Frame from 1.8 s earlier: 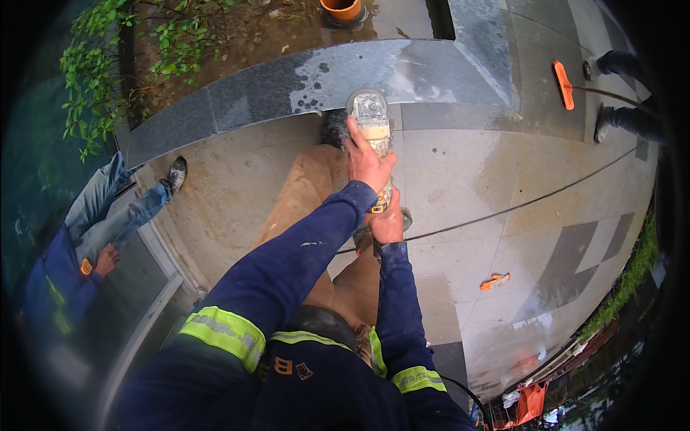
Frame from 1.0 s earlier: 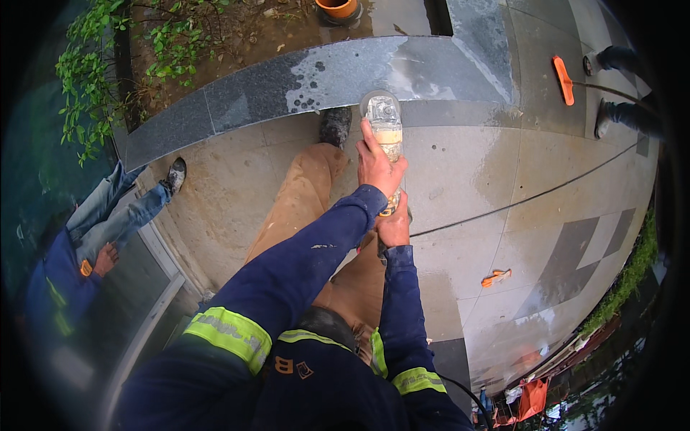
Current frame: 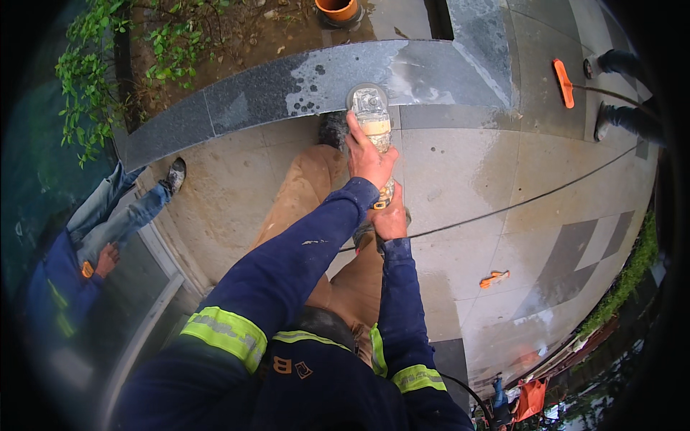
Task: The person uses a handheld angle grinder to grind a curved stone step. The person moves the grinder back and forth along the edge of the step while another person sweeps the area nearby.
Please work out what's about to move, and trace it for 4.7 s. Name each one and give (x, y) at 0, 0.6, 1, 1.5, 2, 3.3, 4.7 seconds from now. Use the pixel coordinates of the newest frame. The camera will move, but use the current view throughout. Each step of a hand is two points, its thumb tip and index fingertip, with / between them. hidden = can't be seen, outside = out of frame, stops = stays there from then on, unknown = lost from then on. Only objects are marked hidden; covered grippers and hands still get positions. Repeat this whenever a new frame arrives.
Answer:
dusty yellow angle grinder: (376, 140) (380, 148) (387, 146) (384, 145) (384, 152) (391, 153) (383, 151)
left hand: (392, 151)/(346, 115) (396, 160)/(352, 123) (400, 158)/(360, 119) (398, 159)/(356, 120) (399, 162)/(359, 124) (405, 166)/(365, 125) (397, 164)/(356, 125)
right hand: (368, 212)/(391, 181) (369, 218)/(393, 188) (374, 217)/(397, 189) (372, 217)/(395, 188) (373, 221)/(396, 192) (374, 223)/(399, 195) (370, 221)/(394, 193)

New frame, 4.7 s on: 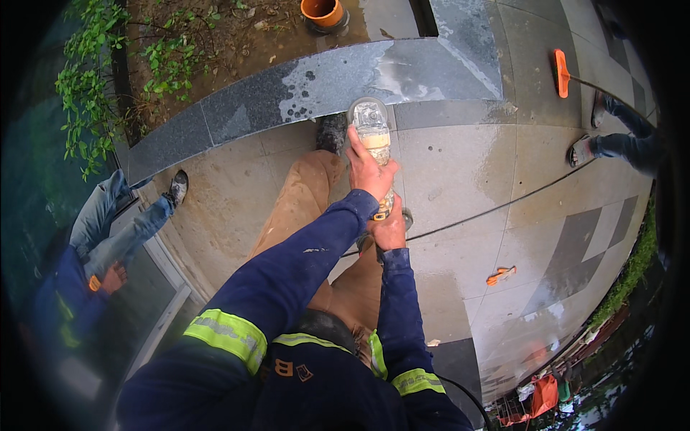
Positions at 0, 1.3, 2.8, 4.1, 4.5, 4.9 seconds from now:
left hand: (391, 164)/(348, 128) (391, 164)/(349, 124) (389, 159)/(349, 119) (389, 152)/(345, 113) (388, 154)/(343, 117) (390, 156)/(347, 118)

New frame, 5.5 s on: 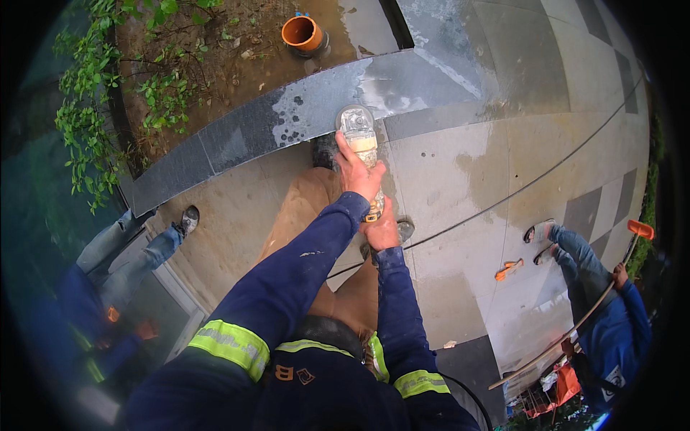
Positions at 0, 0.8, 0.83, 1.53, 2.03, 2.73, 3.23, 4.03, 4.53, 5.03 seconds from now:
dusty yellow angle grinder: (364, 156) (381, 159) (379, 159) (389, 163) (417, 153) (404, 163) (441, 157) (428, 158) (435, 161) (424, 154)
left hand: (378, 167)/(334, 136) (394, 169)/(354, 133) (392, 168)/(353, 133) (402, 175)/(364, 138) (429, 166)/(393, 126) (420, 172)/(377, 139) (452, 170)/(418, 130) (441, 167)/(401, 134) (448, 173)/(411, 135) (438, 164)/(400, 128)
right hand: (360, 227)/(381, 197) (369, 226)/(392, 198) (368, 226)/(392, 197) (375, 230)/(398, 203) (399, 218)/(422, 193) (396, 231)/(418, 200) (422, 221)/(446, 197) (421, 224)/(444, 195) (421, 227)/(445, 200) (411, 221)/(431, 194)

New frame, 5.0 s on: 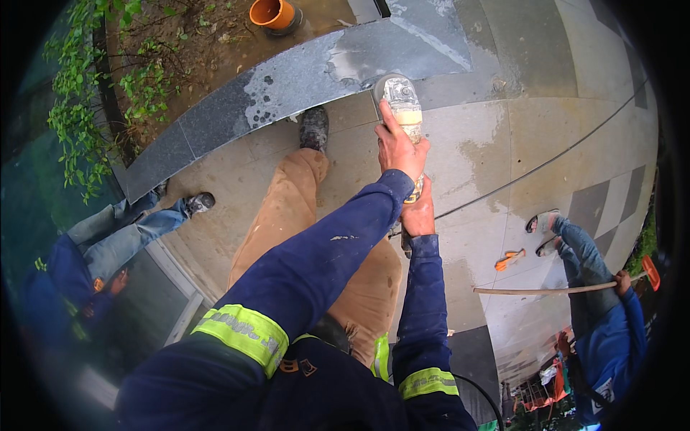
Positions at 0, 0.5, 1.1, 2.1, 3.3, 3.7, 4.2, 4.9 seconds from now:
dusty yellow angle grinder: (406, 131) (410, 132) (405, 133) (363, 90) (378, 89) (375, 86) (375, 85) (379, 82)
left hand: (422, 143)/(378, 103) (425, 145)/(383, 104) (422, 145)/(378, 104) (378, 97)/(326, 64) (395, 99)/(342, 65) (390, 94)/(337, 60) (391, 92)/(338, 61) (397, 91)/(343, 57)
right hand: (393, 205)/(417, 176) (396, 206)/(419, 177) (392, 205)/(416, 177) (361, 169)/(387, 134) (376, 167)/(397, 135) (375, 164)/(397, 133) (377, 160)/(399, 129) (379, 156)/(402, 126)

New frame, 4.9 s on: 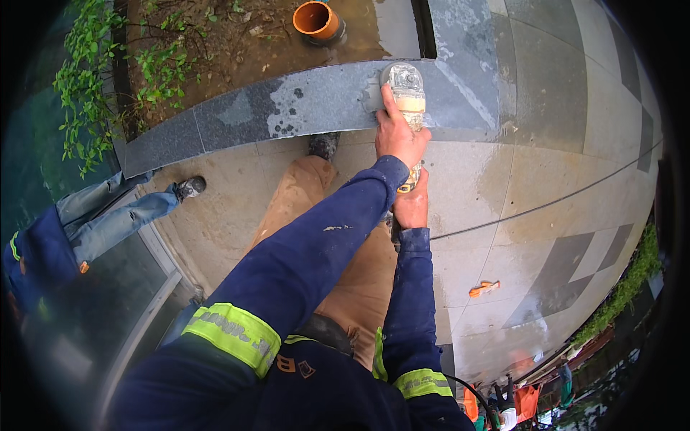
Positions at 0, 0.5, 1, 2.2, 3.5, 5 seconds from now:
dusty yellow angle grinder: (408, 121) (399, 118) (402, 123) (398, 128) (396, 126) (380, 135)
left hand: (423, 134)/(380, 88) (412, 128)/(368, 84) (417, 134)/(372, 88) (414, 141)/(369, 98) (409, 138)/(364, 95) (397, 147)/(350, 106)
right hand: (390, 190)/(417, 165) (383, 192)/(411, 164) (386, 196)/(413, 169) (383, 200)/(410, 172) (380, 201)/(408, 173) (369, 208)/(397, 177)

